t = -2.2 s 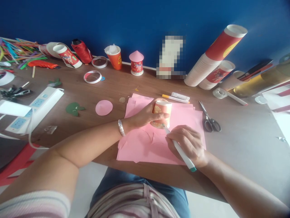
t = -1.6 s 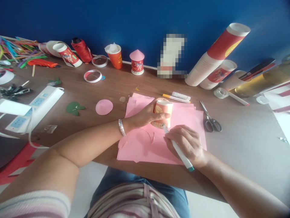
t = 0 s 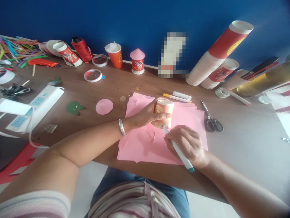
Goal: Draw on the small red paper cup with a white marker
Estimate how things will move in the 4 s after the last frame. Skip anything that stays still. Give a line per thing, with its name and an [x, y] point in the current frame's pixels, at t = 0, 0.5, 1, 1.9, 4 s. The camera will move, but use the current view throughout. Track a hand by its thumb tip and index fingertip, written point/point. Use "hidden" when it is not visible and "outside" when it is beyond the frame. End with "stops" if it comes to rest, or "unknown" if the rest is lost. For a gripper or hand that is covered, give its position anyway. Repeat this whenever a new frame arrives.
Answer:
right hand: [168, 136]/[166, 140] [170, 136]/[167, 140] [170, 136]/[168, 139] [171, 137]/[169, 141] [166, 143]/[162, 142]

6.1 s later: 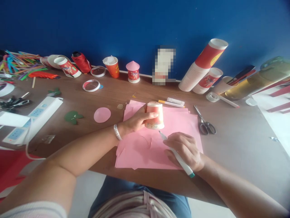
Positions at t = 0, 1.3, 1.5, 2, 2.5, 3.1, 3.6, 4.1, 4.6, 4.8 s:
white marker with green end: [177, 156] [174, 155] [173, 153] [167, 155] [175, 155] [177, 152] [179, 150] [171, 156] [176, 153] [173, 155]
right hand: [167, 149]/[164, 144] [163, 158]/[159, 145] [164, 152]/[158, 143] [158, 152]/[155, 148] [164, 151]/[159, 145] [167, 141]/[164, 142] [168, 140]/[166, 141] [161, 150]/[158, 149] [166, 145]/[162, 145] [165, 147]/[160, 147]

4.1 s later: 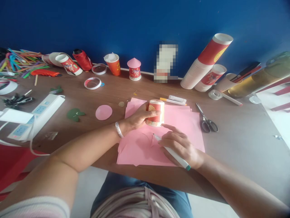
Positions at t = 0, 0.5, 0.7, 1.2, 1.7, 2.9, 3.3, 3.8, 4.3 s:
small red paper cup with gold emblem: [155, 113] [158, 112] [158, 113] [159, 115] [160, 116] [160, 115] [162, 121] stops
white marker with green end: [173, 153] [178, 150] [174, 152] [174, 152] [176, 153] [190, 125] [189, 98] [155, 84] [265, 74]
short stack of red paper cups: hidden hidden hidden hidden hidden [149, 87] [149, 87] [155, 90] [264, 53]
left hand: [161, 113]/[162, 107] [159, 109]/[163, 107] [159, 110]/[162, 108] [162, 114]/[164, 110] [166, 120]/[164, 116] [167, 120]/[167, 110] [167, 127]/[167, 114] [167, 128]/[167, 115] [166, 128]/[166, 117]
right hand: [162, 147]/[159, 146] [167, 142]/[164, 142] [166, 144]/[161, 144] [163, 146]/[160, 146] [165, 149]/[161, 144] [179, 121]/[175, 114] [182, 101]/[173, 94] [158, 93]/[150, 88] [224, 74]/[286, 41]

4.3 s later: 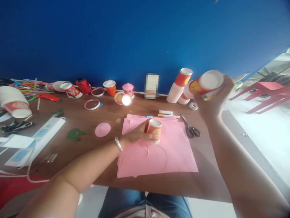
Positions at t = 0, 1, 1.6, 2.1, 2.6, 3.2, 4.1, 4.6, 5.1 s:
small red paper cup with gold emblem: [154, 131] [154, 132] [152, 138] [152, 137] [153, 136] [154, 135] [151, 127] stops
white marker with green end: [213, 94] [210, 92] [122, 93] [127, 98] [156, 97] [233, 70] [189, 118] [168, 143] [177, 146]
short stack of red paper cups: [206, 84] [191, 88] [191, 88] [191, 88] [191, 88] [191, 88] hidden hidden hidden
spare red paper cup with yellow emblem: [123, 99] [123, 99] [123, 99] [131, 105] [148, 109] [218, 67] [195, 85] stops
left hand: [158, 137]/[158, 128] [158, 138]/[158, 128] [156, 146]/[161, 136] [156, 145]/[160, 136] [158, 145]/[162, 134] [157, 143]/[161, 133] [154, 129]/[156, 122] [152, 124]/[154, 123] [152, 125]/[155, 122]
right hand: [192, 94]/[216, 77] [190, 94]/[198, 86] [130, 98]/[118, 97] [132, 101]/[128, 104] [156, 106]/[152, 101] [207, 73]/[230, 62] [179, 110]/[175, 109] [162, 143]/[157, 135] [168, 143]/[166, 139]

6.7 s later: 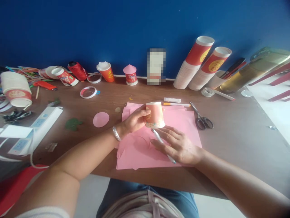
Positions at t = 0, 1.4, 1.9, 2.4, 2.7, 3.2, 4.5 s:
small red paper cup with gold emblem: [155, 115] [151, 113] [152, 115] [152, 114] [153, 115] [148, 112] [148, 111]
white marker with green end: [163, 145] [174, 125] [176, 122] [175, 125] [173, 132] [184, 122] [176, 138]
left hand: [151, 110]/[158, 108] [161, 117]/[154, 120] [155, 117]/[156, 108] [160, 117]/[156, 109] [160, 120]/[157, 109] [154, 114]/[154, 108] [146, 109]/[153, 103]
right hand: [160, 146]/[153, 142] [164, 118]/[164, 117] [163, 118]/[160, 114] [162, 120]/[163, 119] [161, 120]/[156, 121] [168, 115]/[165, 115] [164, 127]/[163, 131]

